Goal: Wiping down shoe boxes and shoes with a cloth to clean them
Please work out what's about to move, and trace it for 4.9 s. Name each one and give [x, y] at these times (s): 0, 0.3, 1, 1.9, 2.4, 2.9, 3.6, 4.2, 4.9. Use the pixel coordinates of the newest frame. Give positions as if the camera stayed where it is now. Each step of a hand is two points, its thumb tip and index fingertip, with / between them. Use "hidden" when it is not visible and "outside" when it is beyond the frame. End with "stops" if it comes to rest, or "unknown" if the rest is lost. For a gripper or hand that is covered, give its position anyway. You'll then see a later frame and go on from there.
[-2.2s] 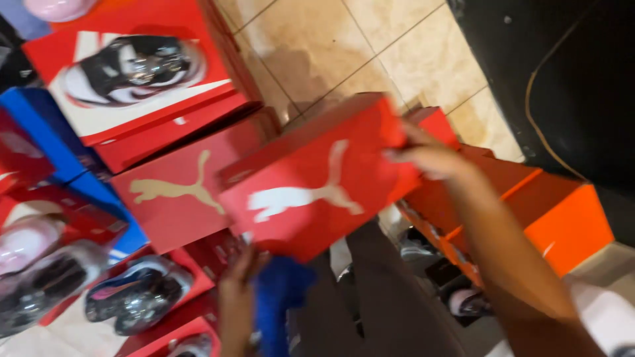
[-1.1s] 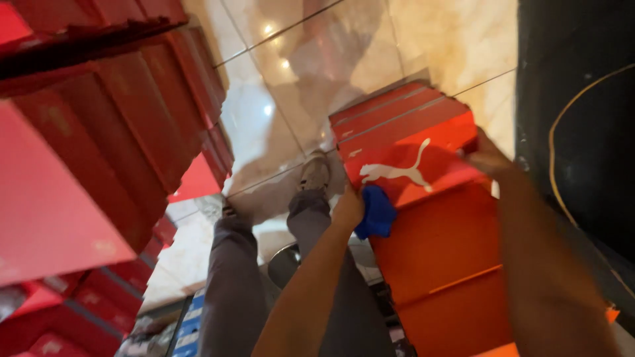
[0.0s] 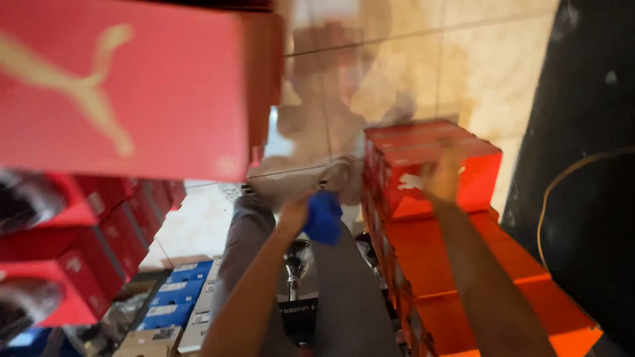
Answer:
blue cleaning cloth: [323, 217] [241, 208] [181, 174] [224, 161] [202, 351] outside outside outside outside
red Puma shoe box with white logo: [232, 154] [232, 154] [232, 154] [184, 138] [78, 335] outside outside outside outside
left hand: [305, 203]/[310, 197] [223, 189]/[244, 190] [166, 158]/[168, 149] [150, 158]/[141, 157] outside outside outside outside outside
right hand: [421, 165]/[427, 149] [233, 205]/[238, 173] [168, 186]/[177, 175] [213, 169]/[243, 155] [186, 355]/[209, 328] outside/[106, 296] unknown

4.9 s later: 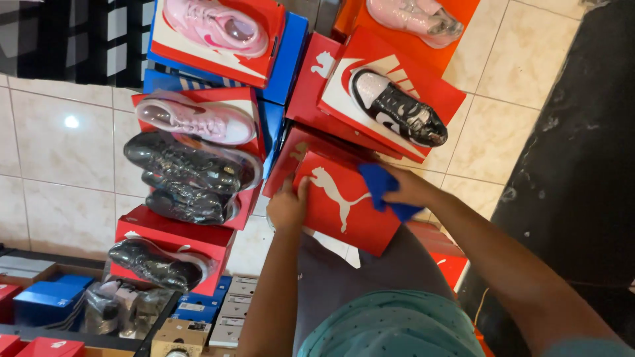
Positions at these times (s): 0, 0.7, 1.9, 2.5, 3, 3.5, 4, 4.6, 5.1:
blue cleaning cloth: [385, 189] [389, 191] [385, 171] [406, 198] [407, 207] [348, 197] [321, 162] [349, 218] [311, 198]
red Puma shoe box with white logo: [347, 202] [345, 198] [344, 187] [341, 188] [345, 187] [376, 197] [353, 194] [344, 182] [342, 187]
left hand: [306, 178]/[293, 176] [305, 173]/[291, 171] [309, 161]/[296, 153] [311, 165]/[290, 160] [314, 164]/[293, 160] [308, 176]/[293, 150] [323, 167]/[299, 151] [364, 224]/[344, 224] [324, 205]/[301, 210]
right hand: [378, 199]/[370, 162] [383, 200]/[391, 168] [349, 183]/[359, 149] [396, 195]/[419, 186] [399, 205]/[413, 195] [335, 207]/[366, 168] [351, 181]/[373, 149] [349, 175]/[374, 156] [345, 175]/[366, 156]

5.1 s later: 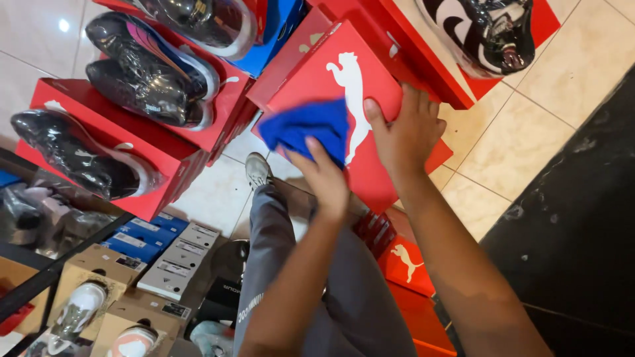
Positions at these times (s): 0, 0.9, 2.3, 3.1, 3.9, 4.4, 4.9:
blue cleaning cloth: [308, 129] [367, 186] outside [519, 63] outside outside outside
red Puma shoe box with white logo: [355, 117] [402, 137] [409, 84] [418, 60] [431, 70] [440, 71] [439, 66]
left hand: [322, 143]/[291, 142] [386, 195]/[377, 162] [490, 50]/outside [506, 99]/[554, 63] [483, 20]/outside [489, 29]/outside outside
right hand: [364, 104]/[401, 87] [519, 145]/[499, 106] [451, 175]/[470, 138] [455, 167]/[480, 125] [466, 165]/[487, 119] [464, 169]/[490, 121] [466, 165]/[486, 120]

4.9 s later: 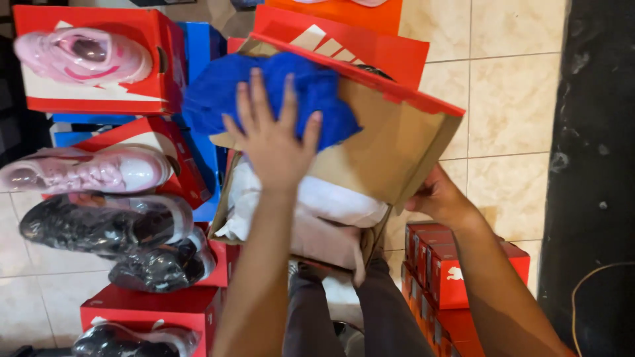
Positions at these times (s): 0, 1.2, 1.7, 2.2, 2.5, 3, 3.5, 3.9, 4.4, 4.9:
blue cleaning cloth: [270, 99] [269, 265] [411, 349] [484, 313] [464, 315] [448, 314] [345, 288] [317, 259] [324, 252] [327, 238]
red Puma shoe box with white logo: [329, 167] [319, 226] [466, 286] [519, 277] [493, 276] [486, 271] [509, 228] stops
red Puma shoe box with white logo: hidden hidden hidden [315, 224] [315, 224] [315, 224] [315, 224] [315, 224] [298, 214] [309, 207]
left hand: [326, 113]/[300, 80] [249, 247]/[234, 224] [404, 322]/[381, 285] [481, 293]/[460, 276] [455, 297]/[441, 283] [449, 291]/[429, 285] [330, 279]/[340, 276] [303, 254]/[304, 254] [284, 233]/[276, 225] [282, 214]/[271, 208]
right hand: [412, 211]/[407, 162] [375, 251]/[383, 227] [537, 306]/[536, 268] [558, 290]/[561, 269] [524, 281]/[525, 265] [529, 274]/[541, 249] [356, 294]/[356, 267] [312, 259]/[320, 239] [327, 244]/[326, 235] [328, 231]/[332, 226]

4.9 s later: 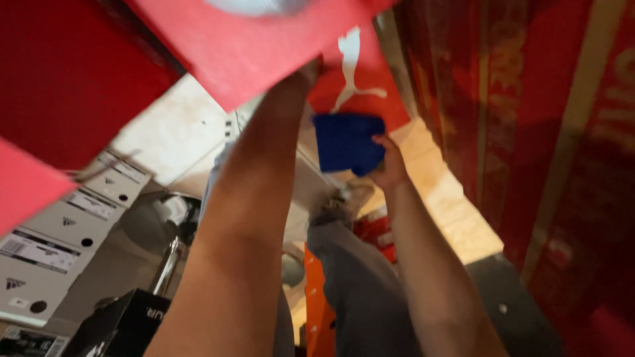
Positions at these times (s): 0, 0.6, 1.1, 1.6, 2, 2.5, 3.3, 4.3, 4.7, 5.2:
blue cleaning cloth: [349, 143] [368, 338] outside outside hidden hidden hidden outside outside outside
red Puma shoe box with white logo: [357, 79] [368, 209] outside outside outside outside outside outside outside outside
left hand: [312, 43]/[309, 13] [321, 307]/[239, 148] unknown
right hand: [371, 135]/[370, 135] [412, 338]/[413, 293] outside unknown

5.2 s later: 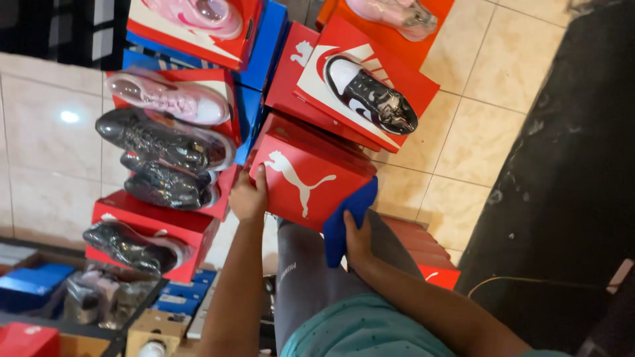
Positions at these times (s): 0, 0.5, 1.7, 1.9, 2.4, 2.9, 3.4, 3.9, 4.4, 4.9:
blue cleaning cloth: [347, 220] [343, 221] [290, 134] [290, 167] [244, 211] [282, 215] [318, 243] [323, 123] [332, 90] [341, 79]
red Puma shoe box with white logo: [310, 180] [307, 175] [313, 183] [304, 178] [291, 189] [284, 192] [283, 194] [327, 164] [346, 151] [338, 126]
left hand: [262, 168]/[251, 173] [264, 161]/[249, 162] [304, 129]/[292, 111] [314, 185]/[304, 165] [244, 212]/[233, 208] [277, 215]/[267, 213] [318, 249]/[306, 239] [344, 132]/[310, 110] [356, 105]/[332, 77] [371, 87]/[349, 57]
right hand: [341, 207]/[356, 204] [336, 215]/[362, 203] [310, 190]/[333, 163] [321, 196]/[330, 166] [305, 204]/[302, 153] [294, 202]/[295, 159] [302, 199]/[291, 165] [439, 140]/[388, 134] [459, 137]/[429, 129] [444, 105]/[407, 86]

